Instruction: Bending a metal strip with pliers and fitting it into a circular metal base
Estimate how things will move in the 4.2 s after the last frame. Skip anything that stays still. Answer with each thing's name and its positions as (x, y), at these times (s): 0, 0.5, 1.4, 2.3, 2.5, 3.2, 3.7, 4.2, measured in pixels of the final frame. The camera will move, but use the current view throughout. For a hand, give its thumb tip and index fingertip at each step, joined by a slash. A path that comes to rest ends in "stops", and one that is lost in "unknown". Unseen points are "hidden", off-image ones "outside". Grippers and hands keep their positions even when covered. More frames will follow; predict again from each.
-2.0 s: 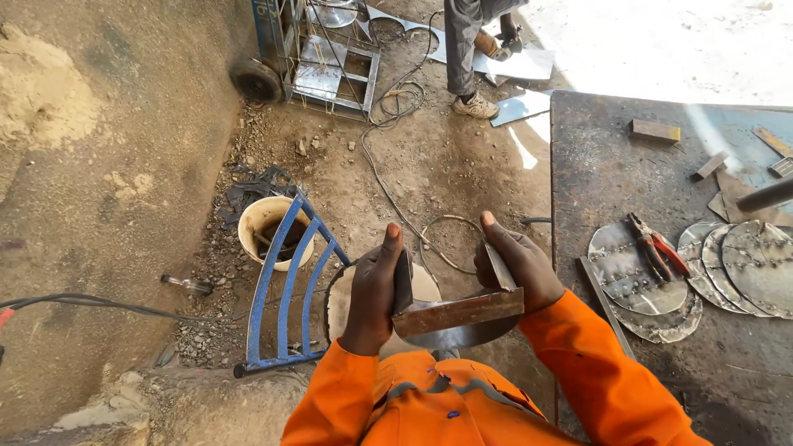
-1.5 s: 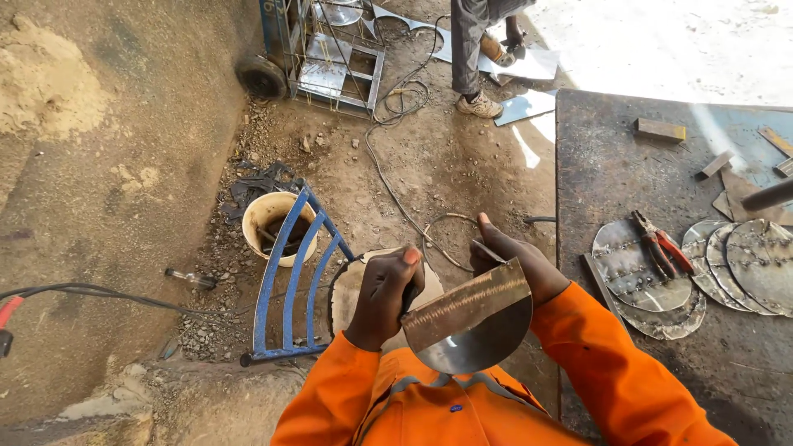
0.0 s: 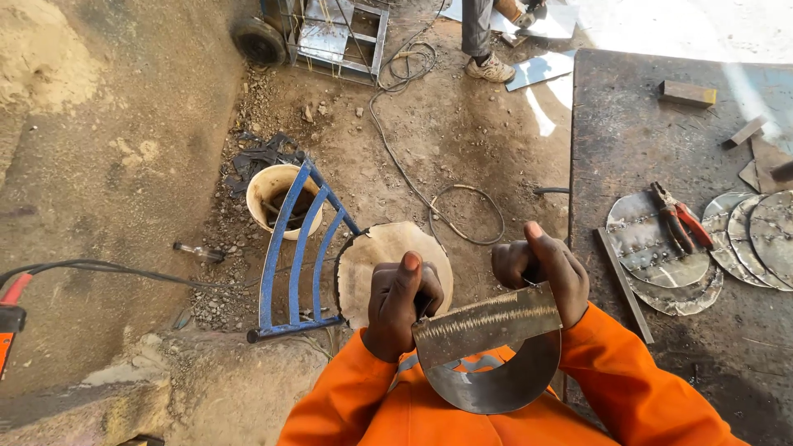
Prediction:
curved metal band with flat crossbar: (487, 341) (487, 339) (499, 303) (509, 230) (512, 223) (559, 264) (592, 408) outside
left hand: (406, 259)/(428, 320) (407, 257)/(427, 318) (413, 226)/(441, 206) (493, 254)/(455, 206) (468, 241)/(452, 209) (523, 256)/(519, 233) (545, 375)/(562, 351) outside
right hand: (532, 221)/(516, 288) (532, 221)/(517, 286) (564, 193)/(540, 260) (575, 199)/(521, 185) (574, 192)/(525, 182) (630, 266)/(604, 248) outside/(649, 431) outside

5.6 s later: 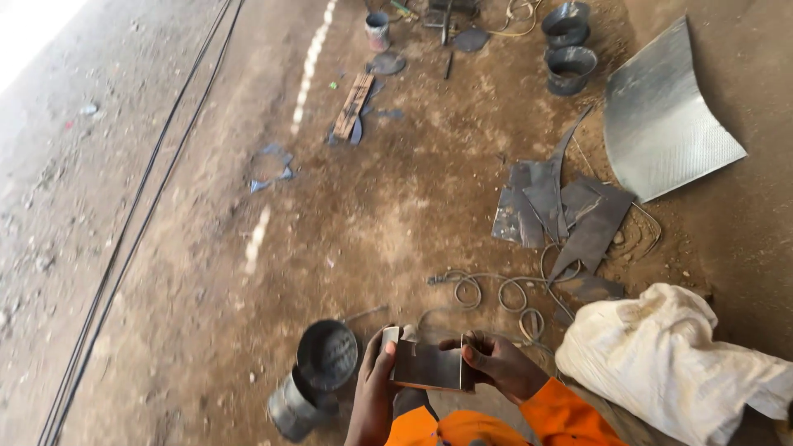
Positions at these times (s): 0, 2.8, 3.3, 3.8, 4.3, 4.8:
curved metal band with flat crossbar: (428, 364) outside outside outside outside outside
left hand: (390, 341)/(400, 327) outside outside outside outside outside
right hand: (465, 347)/(444, 347) outside outside outside outside outside

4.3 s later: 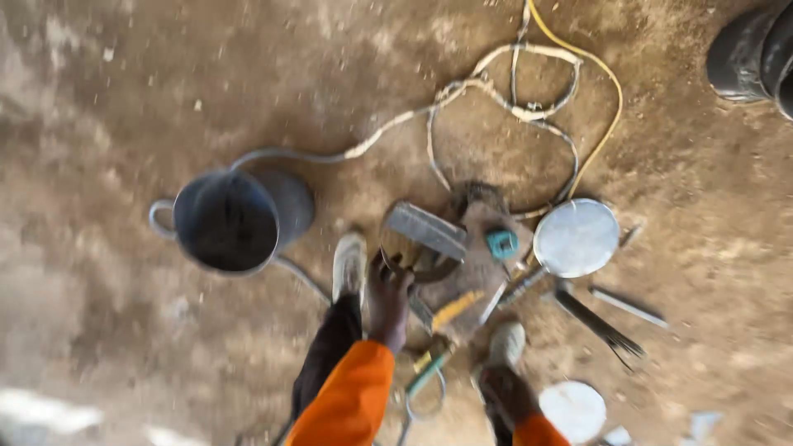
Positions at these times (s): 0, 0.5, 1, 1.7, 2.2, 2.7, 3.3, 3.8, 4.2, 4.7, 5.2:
curved metal band with flat crossbar: (424, 242) (491, 235) (494, 365) (378, 301) (353, 324) (361, 310) (367, 335) (384, 359) (405, 363) (332, 299) (195, 279)
dark open metal cylinder with base: (242, 221) (242, 221) (242, 221) (242, 221) (242, 221) (242, 221) (242, 221) (242, 221) (242, 221) (242, 221) (260, 205)
teal tape measure: (501, 243) (501, 243) (497, 237) (493, 229) (360, 367) (366, 376) (366, 367) (366, 361) stops
try square with yellow blade: (449, 311) (449, 311) (449, 311) (449, 311) (449, 311) (449, 311) (340, 342) (360, 344) (375, 346) (386, 351) (386, 351)
left hand: (409, 268)/(390, 244) (469, 254)/(457, 227) (463, 362)/(454, 349) (360, 309)/(357, 295) (344, 314)/(347, 309) (348, 306)/(349, 301) (361, 318)/(362, 314) (378, 330)/(378, 317) (389, 362)/(375, 323) (335, 287)/(335, 275) (220, 262)/(223, 251)
right hand: (491, 366)/(486, 368) (501, 344)/(500, 326) (495, 394)/(509, 374) (482, 236)/(511, 214) (358, 381)/(359, 352) (366, 313)/(378, 300) (356, 368)/(349, 358) (370, 373)/(368, 376) (388, 342)/(398, 326) (289, 258)/(303, 260) (310, 243)/(309, 245)

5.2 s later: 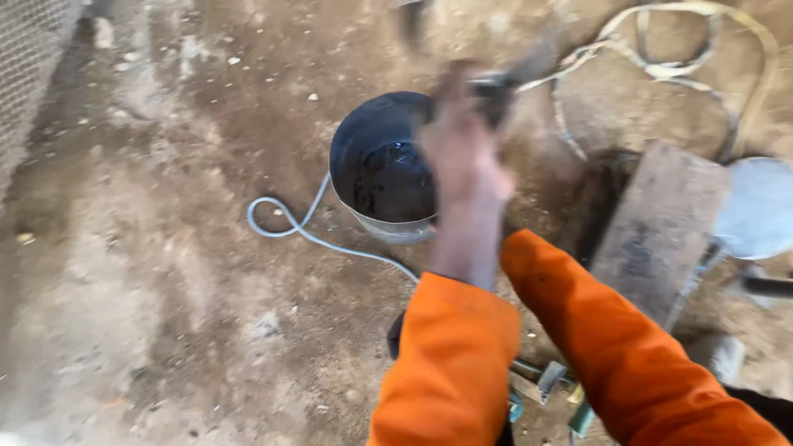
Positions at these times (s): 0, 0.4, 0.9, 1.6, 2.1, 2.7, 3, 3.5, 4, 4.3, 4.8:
curved metal band with flat crossbar: (481, 43) (447, 7) outside outside (792, 265) (744, 256) outside (757, 236) (665, 249) (715, 243) (710, 253)
dark open metal cylinder with base: (390, 167) (660, 171) outside outside outside (761, 249) (761, 249) (776, 250) outside (781, 242) (781, 242)
left hand: (480, 63)/(455, 85) (453, 72)/(433, 90) (764, 95)/(699, 103) outside (746, 225)/(729, 222) (745, 209)/(736, 203) outside outside outside (770, 199)/(733, 186) (710, 224)/(680, 225)
right hand: (446, 212)/(444, 217) (707, 258)/(685, 249) outside/(792, 342) outside outside outside outside outside/(784, 227) (707, 253)/(701, 256) (705, 258)/(700, 264) (716, 264)/(703, 266)

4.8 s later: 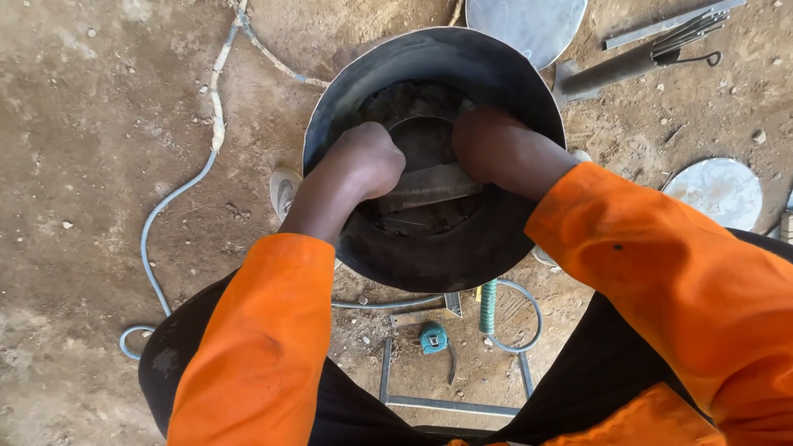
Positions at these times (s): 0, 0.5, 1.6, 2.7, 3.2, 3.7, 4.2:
curved metal band with flat crossbar: (429, 172) (419, 171) (421, 176) (414, 179) stops
dark open metal cylinder with base: (434, 160) (434, 160) (434, 160) (434, 160) (440, 168) (439, 161) (451, 164)
left hand: (388, 162)/(383, 165) (386, 188)/(377, 170) (382, 181)/(370, 162) (319, 67)/(326, 91) (322, 109)/(295, 116) (368, 59)/(342, 66) unknown
right hand: (475, 147)/(474, 148) (466, 155)/(475, 160) (459, 159)/(470, 174) (628, 28)/(599, 58) (544, 68)/(542, 70) (549, 162)/(560, 175) (569, 116)/(603, 147)

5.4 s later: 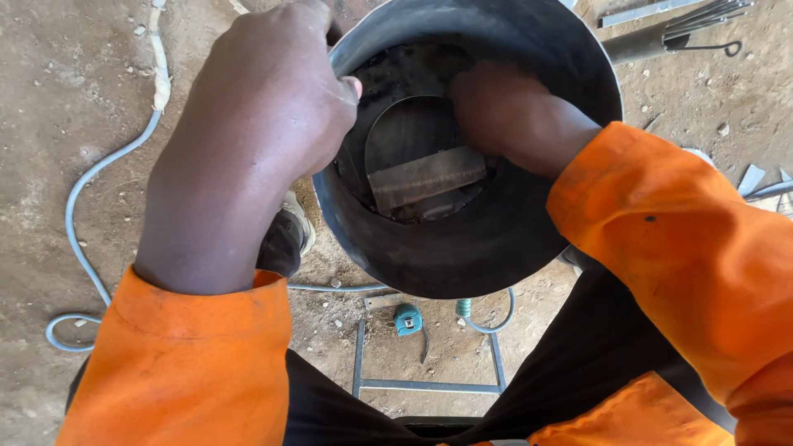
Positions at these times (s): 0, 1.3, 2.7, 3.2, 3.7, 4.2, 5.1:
curved metal band with flat crossbar: (424, 159) (426, 159) (395, 171) (407, 162) (412, 158) (410, 152) (411, 150)
dark open metal cylinder with base: (465, 146) (464, 151) (418, 163) stops
left hand: (348, 86)/(342, 60) (369, 86)/(348, 48) (322, 42)/(280, 82) (358, 188)/(344, 141) (361, 186)/(358, 171) (369, 173)/(353, 144) (391, 171)/(336, 128)
right hand: (473, 121)/(469, 114) (455, 104)/(459, 102) unknown

